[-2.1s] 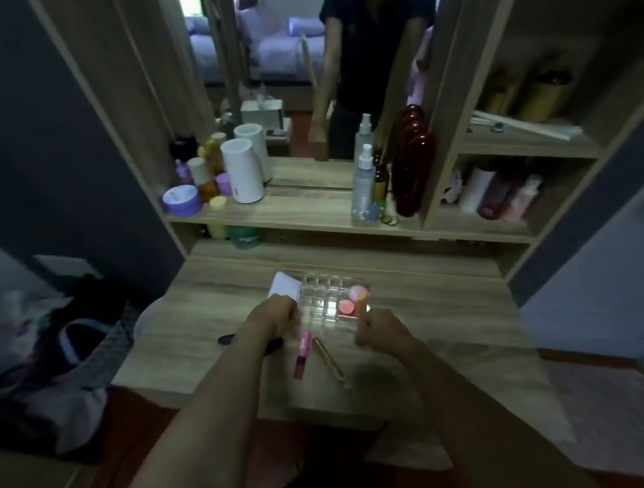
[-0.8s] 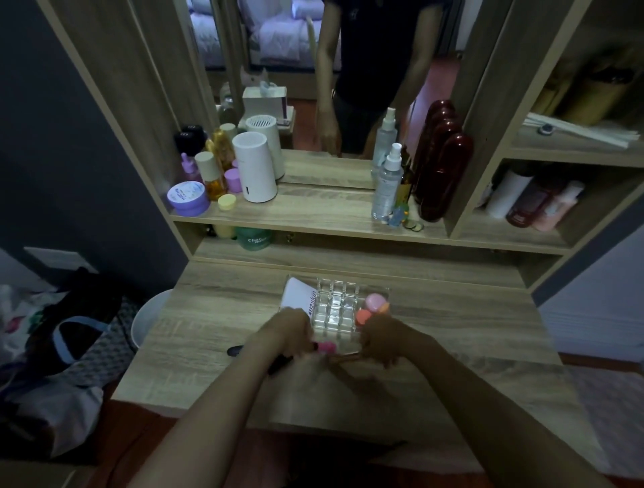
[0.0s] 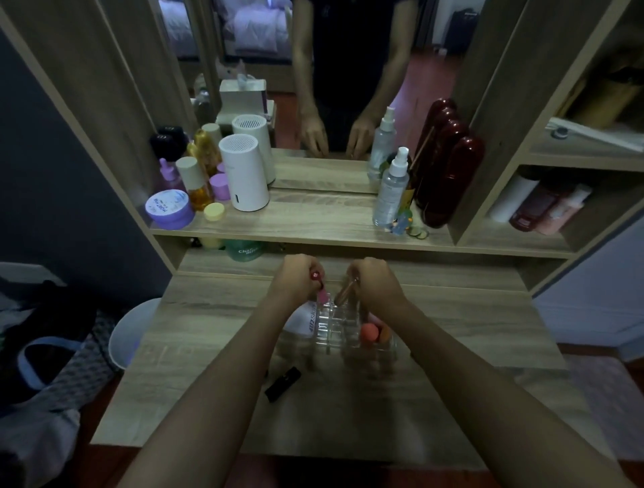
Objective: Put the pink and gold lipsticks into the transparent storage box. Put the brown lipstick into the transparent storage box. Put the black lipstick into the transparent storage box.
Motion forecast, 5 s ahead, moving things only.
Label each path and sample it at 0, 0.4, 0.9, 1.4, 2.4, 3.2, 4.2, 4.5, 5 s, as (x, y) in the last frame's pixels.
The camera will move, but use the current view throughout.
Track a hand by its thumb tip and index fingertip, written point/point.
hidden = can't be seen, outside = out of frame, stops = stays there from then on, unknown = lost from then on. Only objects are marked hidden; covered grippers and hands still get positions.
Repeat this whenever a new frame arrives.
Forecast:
brown lipstick: hidden hidden (426, 363) (434, 370) (380, 282) (355, 296) stops
rounded black lipstick: (246, 382) (246, 382) (246, 382) (246, 382) (246, 382) (246, 382) (260, 369) (267, 363) (263, 360)
left hand: (315, 282)/(320, 279) (326, 293)/(332, 288) (329, 292)/(335, 290) (321, 295)/(322, 290) (270, 316)/(274, 305) (255, 361)/(253, 346) (254, 373)/(262, 362) (263, 368)/(269, 355) (264, 361)/(267, 353)
right hand: (357, 277)/(350, 276) (340, 287)/(337, 285) (371, 292)/(367, 270) (450, 396)/(455, 386) (397, 269)/(390, 262) (361, 288)/(355, 285) (349, 307)/(350, 313) (303, 374)/(297, 366) (288, 396)/(285, 394)

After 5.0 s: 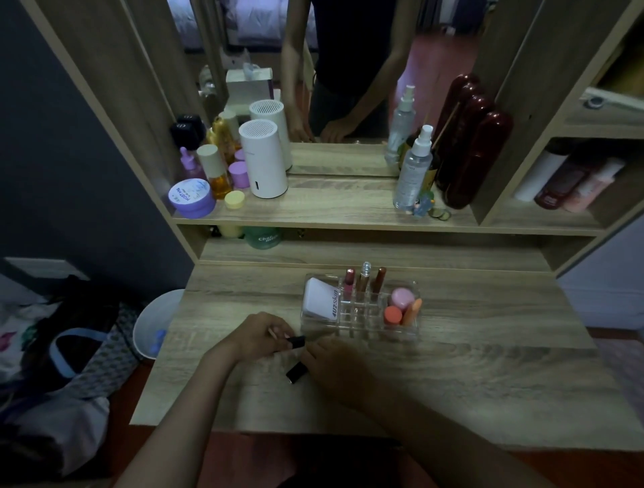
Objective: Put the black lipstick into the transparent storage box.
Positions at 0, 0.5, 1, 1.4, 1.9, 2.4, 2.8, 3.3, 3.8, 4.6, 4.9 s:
rounded black lipstick: (292, 342) (314, 302) (342, 284) (346, 284) (346, 290) stops
square black lipstick: (298, 371) (345, 349) (378, 291) (371, 289) (362, 295) stops
left hand: (290, 345)/(292, 337) (317, 304)/(316, 297) (347, 288)/(341, 274) (351, 292)/(348, 279) (348, 299)/(342, 276) (349, 300)/(342, 281) (352, 286)/(343, 272) (344, 277)/(350, 273) (345, 277)/(347, 269) (327, 284)/(333, 273) (330, 293)/(335, 285)
right hand: (315, 378)/(312, 376) (343, 353)/(341, 339) (377, 295)/(380, 278) (371, 286)/(364, 275) (361, 295)/(354, 286) (362, 294)/(357, 292) (373, 276)/(370, 281) (362, 265)/(361, 260) (365, 268)/(364, 249) (385, 273)/(386, 269) (385, 276)/(384, 268)

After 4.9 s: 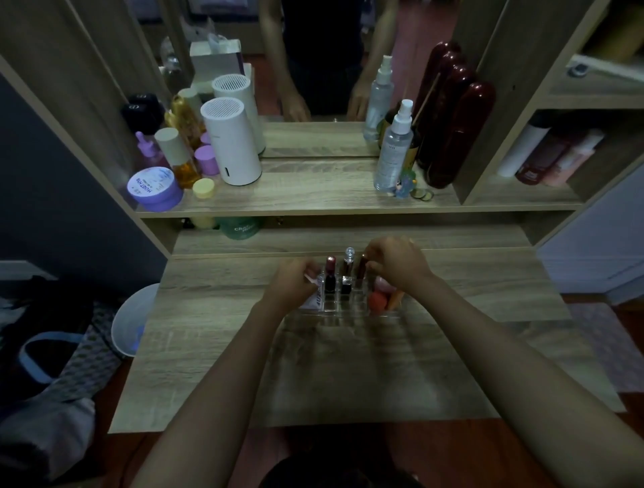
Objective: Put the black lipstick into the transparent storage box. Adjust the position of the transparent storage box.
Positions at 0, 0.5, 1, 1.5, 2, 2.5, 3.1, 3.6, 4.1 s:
pink lipstick: (330, 266) (330, 266) (330, 266) (330, 266) (331, 264) (338, 266) (412, 266) (467, 264) (486, 260)
gold lipstick: (347, 264) (347, 264) (347, 264) (347, 264) (348, 263) (357, 264) (436, 263) (493, 262) (513, 259)
brown lipstick: (361, 267) (361, 267) (361, 267) (361, 267) (368, 267) (382, 266) (480, 263) (553, 260) (579, 256)
rounded black lipstick: (330, 284) (330, 284) (330, 284) (330, 284) (330, 284) (338, 285) (412, 285) (466, 282) (485, 279)
square black lipstick: (346, 286) (346, 286) (346, 286) (346, 286) (346, 284) (355, 286) (431, 285) (487, 283) (507, 279)
transparent storage box: (344, 297) (344, 297) (344, 297) (344, 297) (344, 293) (355, 293) (434, 294) (492, 291) (513, 288)
left hand: (313, 282)/(318, 274) (330, 288)/(326, 276) (328, 289)/(329, 275) (273, 269)/(278, 262) (281, 299)/(282, 300) (289, 303)/(291, 307) (362, 306)/(367, 310) (412, 303)/(420, 306) (436, 296)/(439, 301)
right hand: (369, 262)/(367, 253) (352, 274)/(351, 275) (356, 277)/(349, 278) (395, 247)/(397, 249) (403, 293)/(407, 313) (405, 287)/(413, 309) (491, 295)/(489, 302) (549, 290)/(545, 298) (568, 283)/(564, 295)

